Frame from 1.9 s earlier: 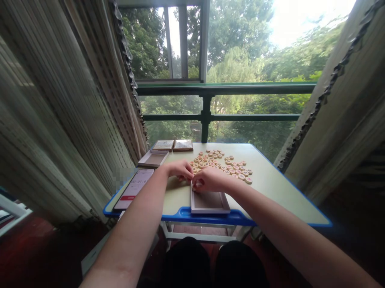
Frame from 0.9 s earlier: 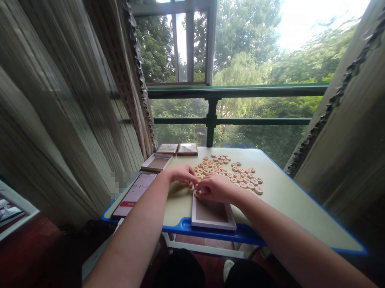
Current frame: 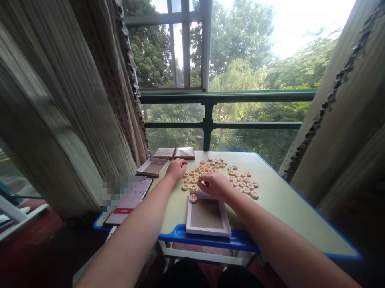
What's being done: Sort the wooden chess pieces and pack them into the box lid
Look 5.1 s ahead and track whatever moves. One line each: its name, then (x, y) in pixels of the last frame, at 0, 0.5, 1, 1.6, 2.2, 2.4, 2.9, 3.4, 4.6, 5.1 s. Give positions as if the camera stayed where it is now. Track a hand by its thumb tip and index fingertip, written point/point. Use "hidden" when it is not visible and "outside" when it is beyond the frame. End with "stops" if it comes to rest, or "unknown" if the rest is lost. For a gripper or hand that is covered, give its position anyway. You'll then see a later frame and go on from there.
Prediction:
round wooden chess piece with red 相: hidden hidden hidden hidden hidden hidden hidden hidden (201, 197) (194, 208)
left hand: (185, 165)/(188, 164) (184, 164)/(186, 164) (181, 154)/(184, 164) (180, 154)/(184, 164) (181, 155)/(185, 164) (181, 155)/(185, 164) (181, 155)/(185, 165) (183, 155)/(185, 165) (182, 152)/(186, 159) (188, 188)/(189, 192)
right hand: (199, 182)/(201, 186) (200, 177)/(202, 180) (211, 164)/(208, 163) (203, 158)/(202, 157) (202, 161)/(203, 159) (202, 163)/(203, 159) (202, 163)/(202, 158) (202, 159)/(202, 156) (199, 199)/(199, 198) (194, 212)/(195, 209)

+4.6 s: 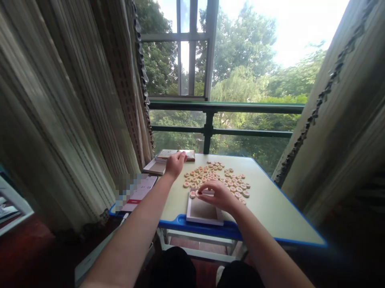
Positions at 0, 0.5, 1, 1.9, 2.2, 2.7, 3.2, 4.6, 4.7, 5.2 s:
round wooden chess piece with red 相: (200, 194) (193, 203) stops
left hand: (184, 153)/(187, 160) (188, 186)/(189, 189) (190, 191)/(192, 190) (189, 191)/(191, 191) (190, 191)/(191, 190) (190, 191)/(191, 191) (190, 191)/(191, 191) (187, 191)/(190, 191) (185, 188)/(189, 188) (184, 188)/(187, 186)
right hand: (198, 195)/(198, 194) (194, 206)/(195, 204) (192, 205)/(195, 204) (195, 201)/(196, 201) (194, 202)/(196, 202) (194, 202)/(195, 202) (195, 200)/(196, 200) (205, 190)/(202, 191) (205, 190)/(202, 191) (209, 190)/(203, 191)

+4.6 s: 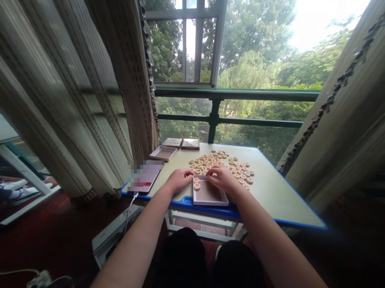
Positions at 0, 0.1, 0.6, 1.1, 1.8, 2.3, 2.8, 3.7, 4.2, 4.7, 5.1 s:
left hand: (192, 176)/(195, 176) (190, 174)/(193, 173) (189, 173)/(192, 172) (191, 173)/(190, 170) (192, 174)/(193, 170) (189, 171)/(193, 170) (187, 170)/(193, 169) (195, 159)/(200, 158) (198, 160)/(198, 160) (205, 160)/(208, 158) (210, 161)/(211, 157)
right hand: (209, 176)/(206, 176) (209, 175)/(206, 177) (213, 175)/(207, 176) (211, 177)/(207, 178) (210, 176)/(206, 177) (211, 175)/(207, 176) (210, 173)/(206, 175) (210, 172)/(205, 172) (213, 163)/(209, 164) (212, 158)/(211, 156) (213, 156)/(212, 155)

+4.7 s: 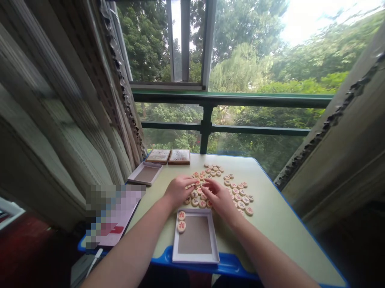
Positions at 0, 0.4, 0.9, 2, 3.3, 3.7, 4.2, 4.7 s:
shallow white box lid: (196, 235) (196, 235) (196, 235) (196, 235) (196, 235) (196, 235) (200, 245) (203, 245)
round wooden chess piece with red 帥: (197, 183) (201, 185) (202, 185) (200, 186) (188, 202) (185, 215) (187, 218) (189, 218)
left hand: (195, 185)/(199, 181) (200, 189)/(202, 183) (202, 190)/(203, 184) (201, 192)/(200, 185) (187, 202)/(186, 200) (181, 214)/(181, 210) (185, 217)/(185, 213) (185, 218)/(183, 216)
right hand: (203, 187)/(201, 181) (204, 185)/(202, 180) (206, 184)/(204, 180) (200, 189)/(198, 184) (192, 210)/(189, 205) (187, 222)/(184, 215) (190, 225)/(188, 219) (191, 223)/(189, 216)

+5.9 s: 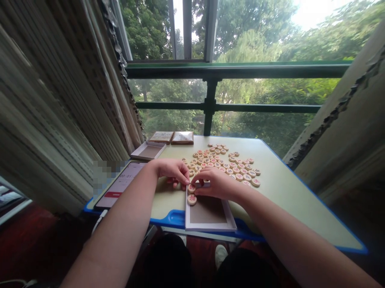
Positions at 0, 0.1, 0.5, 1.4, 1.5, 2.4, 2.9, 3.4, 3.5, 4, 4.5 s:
left hand: (189, 185)/(188, 184) (190, 185)/(187, 184) (190, 184)/(187, 184) (190, 185)/(187, 183) (189, 185)/(186, 184) (189, 185)/(186, 183) (188, 184)/(186, 183) (186, 183)/(187, 183) (186, 182)/(187, 183) (184, 181)/(185, 181) (185, 179)/(184, 180)
right hand: (194, 193)/(193, 187) (193, 192)/(194, 188) (195, 192)/(198, 190) (196, 199)/(200, 196) (196, 199)/(200, 196) (193, 191)/(193, 188) (192, 189)/(193, 187) (197, 175)/(200, 178) (203, 168)/(204, 172) (207, 168)/(209, 171) (210, 171)/(210, 173)

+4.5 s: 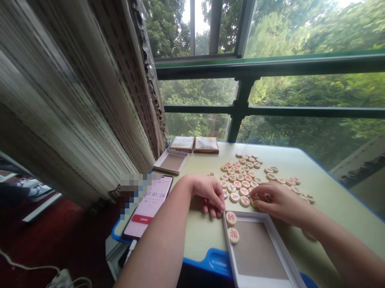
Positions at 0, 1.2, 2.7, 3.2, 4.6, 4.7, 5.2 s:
left hand: (226, 213)/(223, 210) (232, 212)/(221, 208) (236, 217)/(225, 212) (238, 205)/(225, 205) (237, 182)/(234, 183) stops
right hand: (252, 198)/(250, 200) (279, 202)/(274, 200) (254, 193)/(253, 192) (257, 192)/(254, 192) (257, 192)/(253, 189) stops

